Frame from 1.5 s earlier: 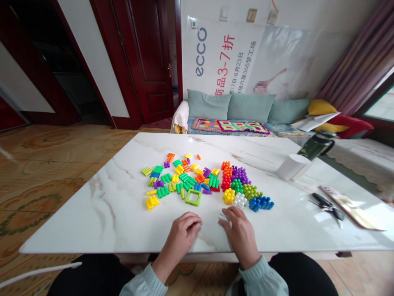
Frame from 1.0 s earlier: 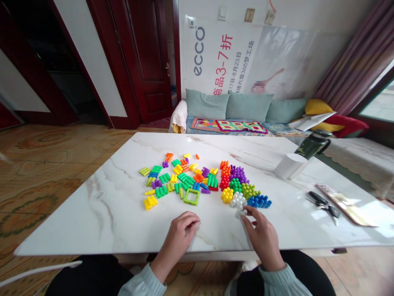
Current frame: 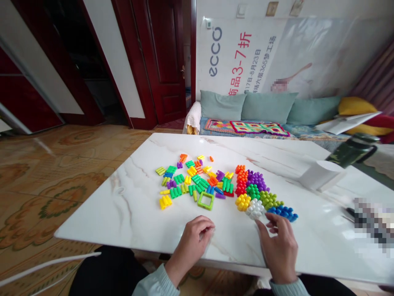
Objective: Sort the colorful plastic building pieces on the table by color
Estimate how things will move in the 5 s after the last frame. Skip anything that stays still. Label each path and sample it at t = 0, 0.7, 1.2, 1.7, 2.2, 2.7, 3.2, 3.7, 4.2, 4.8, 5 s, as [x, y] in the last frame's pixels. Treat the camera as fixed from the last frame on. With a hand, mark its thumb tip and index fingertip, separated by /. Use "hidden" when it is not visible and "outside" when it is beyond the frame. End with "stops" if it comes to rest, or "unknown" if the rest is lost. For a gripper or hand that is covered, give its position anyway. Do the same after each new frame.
orange ribbed plastic piece: [199, 169] [199, 169] [199, 169] [199, 169] [198, 164] [200, 169] [212, 205] [217, 209] [224, 202] [235, 168] [241, 156]
left hand: [211, 230]/[217, 230] [210, 227]/[217, 228] [206, 216]/[215, 206] [206, 203]/[207, 204] [203, 170]/[201, 165] [204, 172]/[205, 167] [212, 198]/[215, 197] [213, 205]/[217, 204] [215, 206]/[215, 205] [210, 205]/[215, 206] [210, 204]/[215, 205]
right hand: [257, 219]/[262, 217] [218, 212]/[214, 215] [217, 210]/[214, 214] [216, 210]/[214, 214] [217, 211]/[214, 215] [216, 210]/[214, 212] [218, 209]/[216, 200] [218, 211]/[217, 206] [226, 203]/[227, 203] [240, 169]/[239, 168] [244, 157]/[243, 155]

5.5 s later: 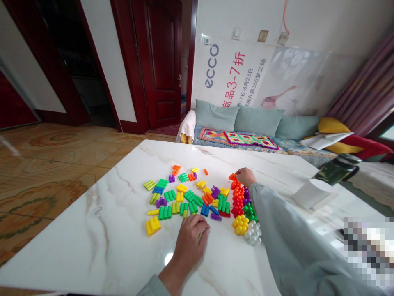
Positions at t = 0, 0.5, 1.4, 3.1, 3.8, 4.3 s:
lime green ribbed plastic piece: [150, 185] [150, 185] [150, 185] [164, 187] [177, 190] [208, 236]
left hand: [206, 228]/[211, 230] [206, 229]/[211, 231] [206, 229]/[211, 230] [167, 187]/[165, 183] [179, 196]/[179, 191] [207, 243]/[207, 235]
right hand: [234, 174]/[236, 172] [232, 177]/[235, 174] [216, 217]/[214, 209] [218, 236]/[212, 239] [217, 237]/[213, 238] [217, 242]/[214, 240]

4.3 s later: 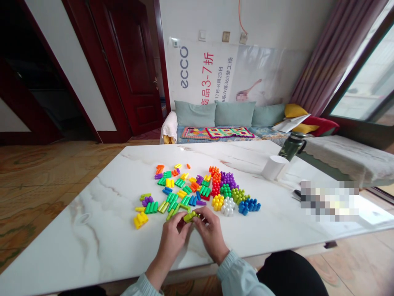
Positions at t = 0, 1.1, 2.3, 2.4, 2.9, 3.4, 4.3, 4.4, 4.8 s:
lime green ribbed plastic piece: [190, 216] [250, 192] [247, 194] stops
lime green square plastic frame: [182, 212] [182, 212] hidden hidden [184, 215] [184, 221] [184, 208] [183, 208] [187, 202]
left hand: [189, 221]/[189, 216] [189, 221]/[191, 214] [204, 196]/[209, 187] [207, 195]/[210, 185] [194, 183]/[195, 179] [183, 209]/[181, 194] [160, 206]/[146, 194] [165, 203]/[155, 190] [182, 209]/[180, 197]
right hand: [195, 217]/[193, 217] [256, 191]/[251, 190] [195, 229]/[195, 222] [194, 229]/[193, 225] [192, 231]/[191, 228] [193, 231]/[191, 226] [186, 216]/[193, 195] [185, 215]/[190, 196] [193, 210]/[187, 199]

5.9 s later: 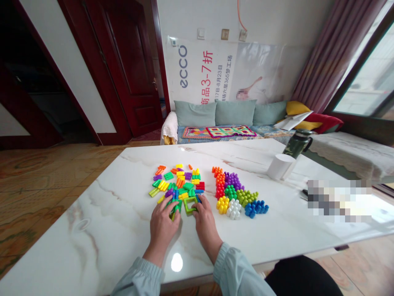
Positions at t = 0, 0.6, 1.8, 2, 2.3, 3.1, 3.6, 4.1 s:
left hand: [176, 210]/[179, 203] [178, 211]/[179, 200] [182, 208]/[180, 201] [179, 208]/[181, 205] [177, 209]/[181, 205] [183, 209]/[183, 201] stops

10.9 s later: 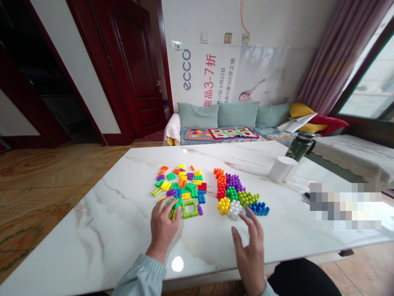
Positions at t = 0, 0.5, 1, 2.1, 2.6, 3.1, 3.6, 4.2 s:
lime green square plastic frame: [190, 209] [190, 209] [190, 209] [185, 210] [182, 208] [176, 212] [179, 213] hidden
pile of mixed-color plastic pieces: [180, 187] [180, 187] [180, 187] [177, 185] [174, 185] [165, 185] [165, 186] [166, 178]
bunch of color-grouped plastic pegs: [236, 196] [235, 196] hidden [214, 189] [212, 191] [193, 202] [197, 203] [189, 188]
left hand: [178, 206]/[179, 201] [180, 207]/[181, 202] [173, 205]/[173, 197] [193, 221]/[181, 198] [188, 214]/[180, 199] [178, 205]/[170, 197] [182, 237]/[166, 205] [171, 189]/[166, 174]
right hand: [236, 229]/[240, 216] [248, 214]/[263, 204] unknown

